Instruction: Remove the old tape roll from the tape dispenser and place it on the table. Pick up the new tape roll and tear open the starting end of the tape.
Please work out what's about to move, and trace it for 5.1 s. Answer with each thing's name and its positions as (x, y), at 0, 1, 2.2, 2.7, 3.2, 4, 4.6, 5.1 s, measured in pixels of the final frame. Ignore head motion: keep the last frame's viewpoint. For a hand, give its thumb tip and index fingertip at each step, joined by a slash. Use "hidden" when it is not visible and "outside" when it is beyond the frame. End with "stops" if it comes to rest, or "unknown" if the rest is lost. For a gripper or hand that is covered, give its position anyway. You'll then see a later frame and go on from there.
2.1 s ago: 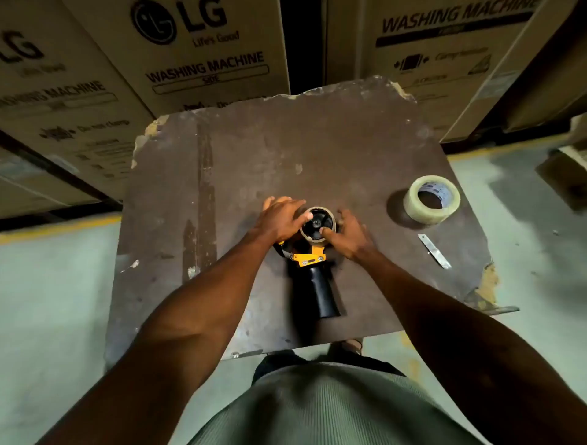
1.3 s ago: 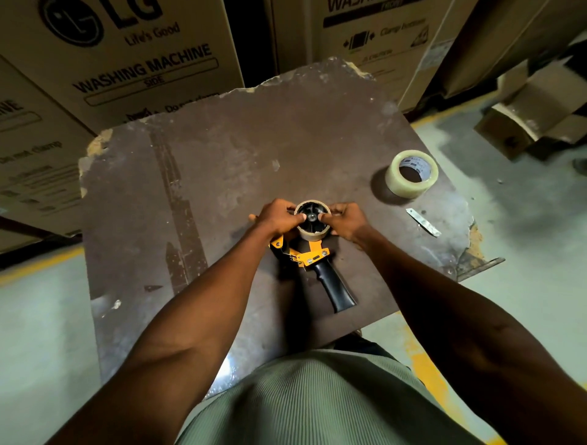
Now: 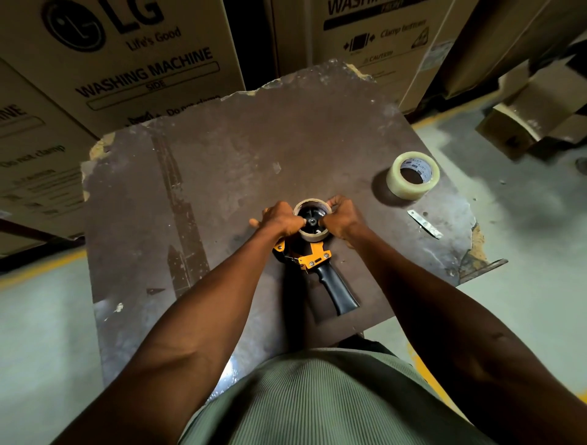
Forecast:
yellow and black tape dispenser: (313, 257) (313, 259) (318, 261) (318, 257) (323, 263) (315, 268) (313, 263) (317, 261)
nearly empty tape roll: (313, 218) (313, 218) (368, 221) (455, 256) stops
left hand: (304, 222)/(295, 225) (306, 240)/(303, 206) (323, 229)/(312, 198) (333, 254)/(315, 222) (331, 260)/(306, 230) (274, 291)/(253, 265) (280, 278)/(266, 260) (287, 277)/(269, 260)
right hand: (324, 222)/(323, 213) (317, 245)/(323, 205) (364, 245)/(380, 208) (453, 278)/(467, 252) (468, 283)/(492, 254) (321, 279)/(324, 254) (305, 272)/(320, 243) (316, 286)/(323, 286)

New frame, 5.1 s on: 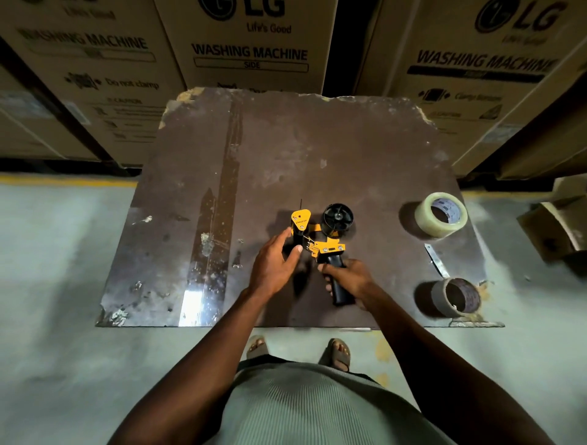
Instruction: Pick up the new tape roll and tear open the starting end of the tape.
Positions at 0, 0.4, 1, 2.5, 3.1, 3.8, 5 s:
yellow and black tape dispenser: (328, 247) (334, 247) (362, 213) (386, 193) (358, 229) (345, 249) (357, 252)
left hand: (298, 246)/(288, 227) (304, 250)/(293, 234) (334, 193)/(328, 203) (356, 196)/(354, 202) (322, 192)/(318, 194) (316, 218)/(307, 213) (449, 223)/(433, 210)
right hand: (319, 268)/(325, 272) (326, 268)/(327, 271) (344, 238)/(342, 241) (362, 216)/(362, 218) (346, 251)/(347, 255) (334, 267)/(339, 276) (454, 231)/(469, 195)

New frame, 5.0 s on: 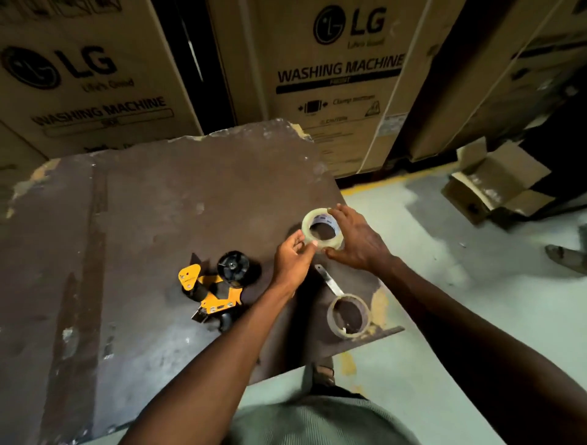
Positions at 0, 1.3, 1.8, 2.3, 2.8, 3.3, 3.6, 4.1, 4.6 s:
full clear tape roll: (323, 229) (271, 258) (218, 290) (231, 282) (226, 286) (242, 296) (256, 293) (259, 294) (273, 266)
left hand: (315, 245)/(303, 233) (265, 246)/(263, 220) (227, 273)/(227, 241) (239, 258)/(241, 224) (236, 257)/(232, 235) (241, 240)/(242, 249) (253, 282)/(251, 240) (241, 255)/(240, 250) (245, 257)/(241, 262)
right hand: (324, 252)/(331, 210) (272, 240)/(275, 230) (238, 249)/(227, 264) (238, 253)/(234, 242) (233, 276)/(239, 227) (254, 286)/(253, 233) (267, 281)/(263, 226) (260, 286)/(265, 223) (264, 246)/(311, 189)

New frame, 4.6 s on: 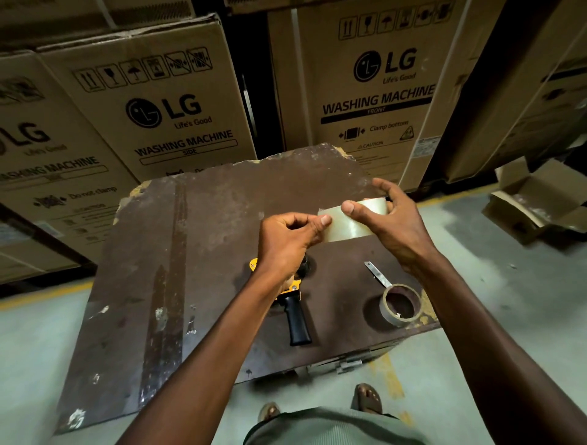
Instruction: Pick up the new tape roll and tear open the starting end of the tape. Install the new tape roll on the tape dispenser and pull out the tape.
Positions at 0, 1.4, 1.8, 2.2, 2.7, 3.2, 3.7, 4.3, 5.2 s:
full clear tape roll: (354, 219) (355, 207) (342, 223) (327, 223) (297, 226) (287, 249) (289, 250) stops
left hand: (328, 220)/(324, 225) (286, 206)/(283, 211) (281, 205)/(279, 209) (284, 220)/(280, 221) (256, 218)/(260, 217) (271, 247)/(276, 258) (272, 250)/(278, 248) (271, 251)/(278, 247) (273, 243)/(279, 254)
right hand: (345, 206)/(372, 176) (364, 206)/(352, 189) (346, 231)/(339, 189) (325, 235)/(326, 188) (296, 251)/(303, 191) (285, 274)/(291, 223) (284, 277)/(293, 226) (300, 244)/(297, 232) (301, 236)/(297, 240)

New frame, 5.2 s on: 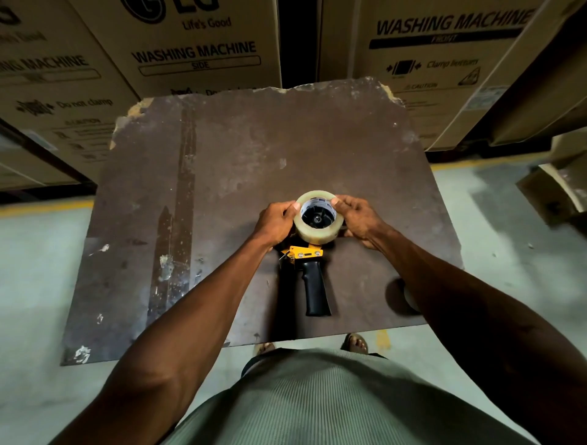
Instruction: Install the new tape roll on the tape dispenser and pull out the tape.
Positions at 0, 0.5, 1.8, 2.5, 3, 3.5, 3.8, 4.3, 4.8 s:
left hand: (296, 203)/(302, 217) (291, 204)/(300, 211) (300, 223)/(300, 204) (306, 222)/(300, 205) (302, 222)/(299, 204) (300, 223)/(299, 205) (301, 230)/(297, 210) (297, 246)/(291, 220) (297, 251)/(287, 234)
right hand: (332, 201)/(324, 203) (332, 198)/(323, 202) (338, 226)/(335, 217) (337, 221)/(331, 214) (337, 225)/(332, 219) (335, 228)/(332, 222) (333, 230)/(338, 228) (337, 229)/(344, 240) (320, 243)/(324, 240)

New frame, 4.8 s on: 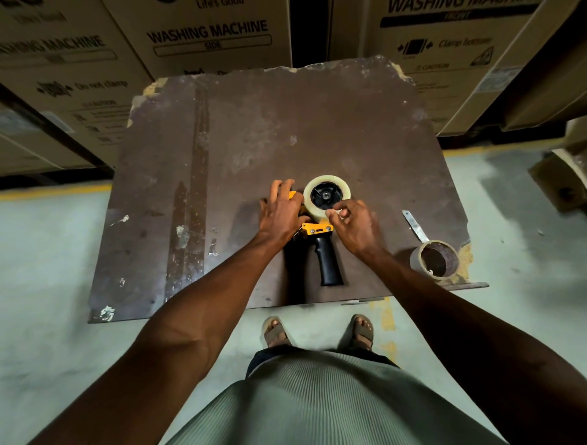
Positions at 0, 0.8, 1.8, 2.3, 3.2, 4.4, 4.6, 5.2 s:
yellow and black tape dispenser: (316, 228) (315, 228) (320, 234) (329, 227) stops
full clear tape roll: (327, 196) (328, 196) (333, 203) (344, 197) (337, 197) stops
left hand: (307, 221)/(298, 205) (309, 215)/(305, 213) (310, 223)/(305, 226) (297, 223)/(292, 227) (289, 233)/(284, 236) (270, 209)/(264, 211) (274, 203)/(270, 204) (284, 199)/(280, 198)
right hand: (329, 211)/(333, 210) (328, 227)/(335, 230) (315, 255)/(316, 258) (326, 248)/(327, 251) (329, 249)/(334, 249) stops

